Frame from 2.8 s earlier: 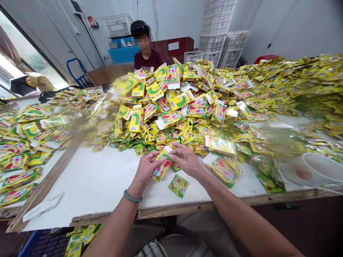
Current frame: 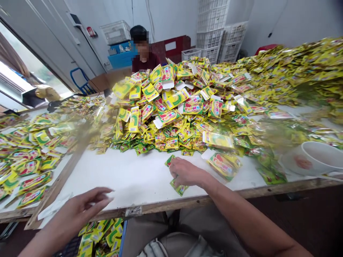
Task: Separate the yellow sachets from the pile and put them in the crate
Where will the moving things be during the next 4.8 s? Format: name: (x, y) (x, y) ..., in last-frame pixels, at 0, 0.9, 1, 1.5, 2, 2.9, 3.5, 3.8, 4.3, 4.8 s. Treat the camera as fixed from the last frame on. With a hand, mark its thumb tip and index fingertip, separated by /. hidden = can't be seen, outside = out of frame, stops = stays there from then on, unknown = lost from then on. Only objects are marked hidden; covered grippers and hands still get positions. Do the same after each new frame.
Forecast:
yellow printed carton: (218, 140) (218, 140) (218, 140) (218, 140) (218, 140) (224, 141) (153, 152) (152, 149) (167, 159) (164, 157)
bunch of green and yellow sachets: (170, 161) (184, 142) (185, 141) (184, 139) (170, 152) (213, 142) (161, 159) (161, 156) (181, 135) (175, 142)
left hand: (109, 202)/(110, 194) (170, 146)/(171, 139) (169, 145)/(172, 140) (166, 144)/(169, 143) (167, 149)/(169, 152) (175, 155)/(176, 155) (157, 147)/(159, 139) (152, 145)/(160, 142) (164, 150)/(163, 148) (160, 150)/(162, 147)
right hand: (176, 187)/(175, 179) (183, 141)/(185, 145) (184, 140)/(186, 144) (185, 136)/(190, 142) (171, 150)/(174, 152) (211, 143)/(217, 145) (156, 167)/(149, 157) (159, 162)/(154, 155) (173, 134)/(175, 134) (171, 143)/(174, 145)

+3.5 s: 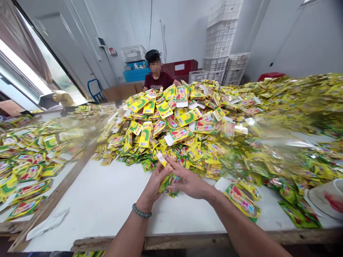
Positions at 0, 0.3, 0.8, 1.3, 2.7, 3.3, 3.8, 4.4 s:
yellow printed carton: (165, 171) (163, 166) (179, 180) (175, 177) (173, 179) (169, 169) (172, 178) (171, 180)
bunch of green and yellow sachets: (173, 181) (174, 178) (196, 156) (188, 162) hidden hidden hidden hidden
left hand: (170, 166)/(170, 156) (164, 163)/(172, 160) (176, 170)/(174, 167) (171, 169)/(173, 165) (176, 170)/(173, 165) (174, 168)/(166, 155) (173, 168)/(164, 161) (172, 168)/(166, 162)
right hand: (168, 189)/(160, 176) (173, 184)/(167, 175) (188, 153)/(189, 153) (184, 162)/(186, 164) (174, 168)/(175, 178) (177, 166)/(175, 163) (177, 165)/(175, 168) (178, 166)/(173, 167)

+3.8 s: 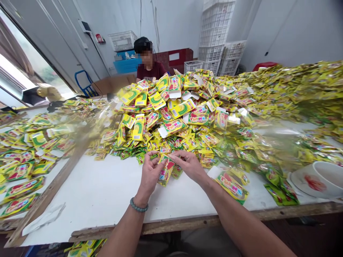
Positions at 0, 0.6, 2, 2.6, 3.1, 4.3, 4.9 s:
yellow printed carton: (173, 126) (173, 126) (173, 126) (173, 126) (173, 126) (172, 127) (159, 144)
bunch of green and yellow sachets: hidden hidden hidden (173, 176) (179, 155) (187, 147) (177, 155)

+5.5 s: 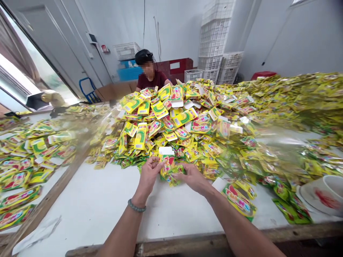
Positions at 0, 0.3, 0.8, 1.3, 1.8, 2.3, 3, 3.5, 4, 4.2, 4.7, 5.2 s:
yellow printed carton: (167, 162) (169, 175) (168, 181) (170, 179) (168, 180) (168, 175) (169, 172) (169, 179) (163, 179) (165, 180) (137, 196) hidden
bunch of green and yellow sachets: (177, 171) (187, 161) (180, 167) (178, 168) hidden hidden hidden hidden hidden hidden hidden hidden
left hand: (165, 162)/(161, 160) (168, 167)/(168, 165) (178, 177)/(177, 173) (177, 173)/(176, 169) (175, 173)/(175, 167) (172, 167)/(167, 161) (166, 163)/(162, 158) (171, 168)/(164, 163) (164, 165)/(160, 161) (167, 166)/(162, 162) (146, 189)/(143, 178) (141, 186)/(135, 190)
right hand: (173, 172)/(171, 170) (185, 156)/(183, 154) (180, 163)/(180, 162) (179, 162)/(179, 166) (174, 166)/(173, 175) (176, 166)/(174, 162) (173, 167)/(173, 155) (174, 166)/(174, 166) (171, 172)/(166, 167) (172, 170)/(167, 164) (174, 167)/(171, 159) (171, 174)/(164, 170)

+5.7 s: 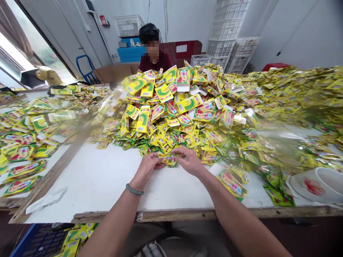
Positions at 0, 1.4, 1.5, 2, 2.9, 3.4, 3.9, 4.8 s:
yellow printed carton: (230, 183) (230, 183) (230, 183) (226, 181) (164, 151) (169, 166) (163, 163) (163, 155)
bunch of green and yellow sachets: (168, 160) (171, 154) (169, 154) (220, 167) (179, 143) (178, 153) (169, 151) hidden
left hand: (166, 158)/(161, 157) (170, 158)/(164, 152) (170, 158)/(163, 152) (173, 159)/(169, 158) (167, 150)/(163, 147) (171, 160)/(171, 158) (169, 156)/(167, 152) (165, 153)/(159, 144)
right hand: (176, 156)/(170, 153) (167, 154)/(169, 153) (167, 155)/(167, 154) (211, 173)/(212, 170) (174, 140)/(174, 138) (176, 153)/(174, 150) (172, 150)/(172, 147) (166, 151)/(166, 152)

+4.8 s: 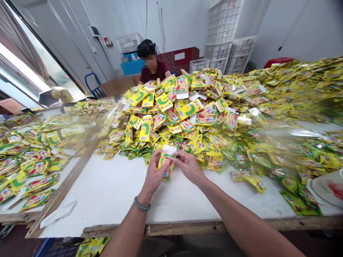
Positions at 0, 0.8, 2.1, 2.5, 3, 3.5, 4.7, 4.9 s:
yellow printed carton: (167, 163) (168, 170) hidden hidden hidden hidden hidden hidden
bunch of yellow and green sachets: hidden hidden (191, 145) (190, 145) (175, 162) hidden (166, 162) (163, 159)
left hand: (169, 161)/(163, 152) (169, 161)/(161, 155) (98, 217)/(98, 206) (170, 155)/(164, 166) (170, 160)/(166, 160) (156, 159)/(146, 154) (166, 159)/(160, 159) (162, 156)/(158, 156)
right hand: (170, 158)/(170, 159) (172, 158)/(171, 158) (192, 150)/(191, 141) (188, 144)/(188, 147) (176, 163)/(179, 167) unknown

